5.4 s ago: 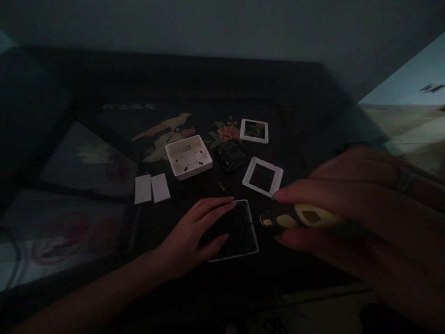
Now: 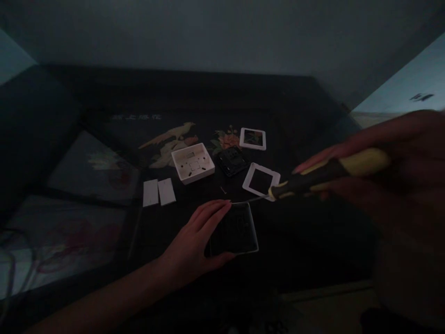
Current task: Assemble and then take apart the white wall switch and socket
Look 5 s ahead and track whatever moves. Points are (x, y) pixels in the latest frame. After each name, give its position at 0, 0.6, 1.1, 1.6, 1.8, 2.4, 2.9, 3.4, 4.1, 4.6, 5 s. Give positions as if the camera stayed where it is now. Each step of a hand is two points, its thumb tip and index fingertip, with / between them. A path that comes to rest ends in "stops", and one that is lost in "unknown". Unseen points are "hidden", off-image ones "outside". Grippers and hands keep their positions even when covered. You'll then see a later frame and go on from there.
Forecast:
yellow and black screwdriver: (316, 178) (260, 192) (245, 195) (242, 192) stops
small metal screw: (224, 190) (224, 190) hidden hidden hidden (218, 228) hidden hidden hidden hidden hidden
left hand: (228, 250)/(232, 206) (237, 272)/(235, 213) (220, 194)/(228, 191) (218, 192)/(220, 195) (214, 200)/(220, 196) (219, 228)/(216, 229) (221, 231)/(222, 233) (223, 234)/(222, 235) (222, 234)/(222, 236) (222, 234)/(223, 237) (220, 233)/(221, 231)
right hand: (317, 186)/(327, 161) (267, 201)/(265, 197) (256, 209)/(248, 202) (259, 216)/(250, 208) (244, 262)/(238, 219) (241, 252)/(233, 217) stops

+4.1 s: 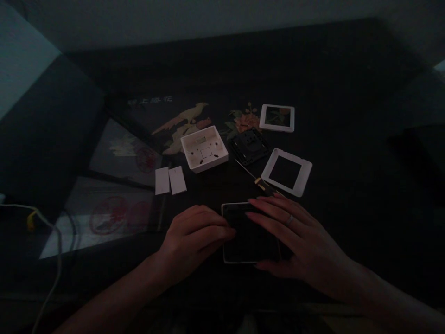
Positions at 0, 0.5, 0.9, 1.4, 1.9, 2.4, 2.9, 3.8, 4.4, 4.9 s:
left hand: (234, 236)/(234, 236) (234, 234)/(236, 236) (232, 232)/(233, 230) (227, 227)/(231, 231) (232, 241)/(232, 205) (233, 256)/(238, 206) (229, 254)/(236, 207) (235, 261)/(234, 205) (234, 274)/(234, 201) (230, 262)/(230, 202)
right hand: (256, 252)/(248, 215) (255, 252)/(248, 216) (256, 252)/(248, 217) (256, 253)/(248, 217) (255, 255)/(248, 216) (256, 255)/(246, 217) (256, 254)/(245, 217) (253, 256)/(247, 218) (252, 262)/(246, 216) (265, 256)/(255, 205)

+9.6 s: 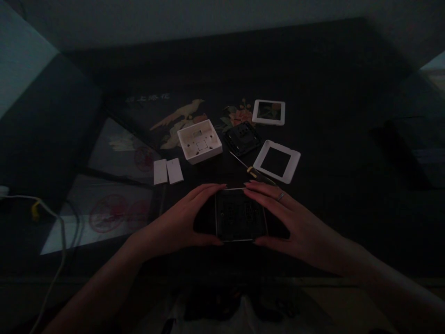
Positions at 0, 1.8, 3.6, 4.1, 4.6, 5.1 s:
yellow and black screwdriver: (254, 173) (138, 178) hidden hidden (213, 225) hidden
left hand: (219, 239)/(227, 187) (108, 159)/(77, 120) unknown
right hand: (256, 233)/(242, 193) (241, 243)/(232, 200) (239, 239)/(232, 196) (241, 235)/(232, 196) stops

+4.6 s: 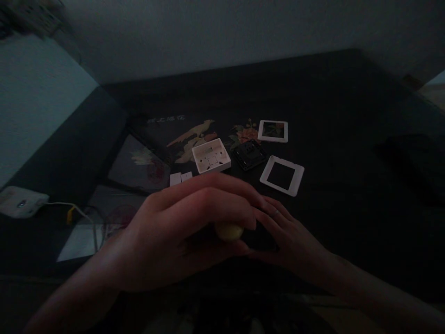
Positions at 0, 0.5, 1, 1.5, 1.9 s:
yellow and black screwdriver: (228, 229) hidden hidden hidden (215, 209)
left hand: (254, 251)/(275, 243) (230, 248)/(247, 225) unknown

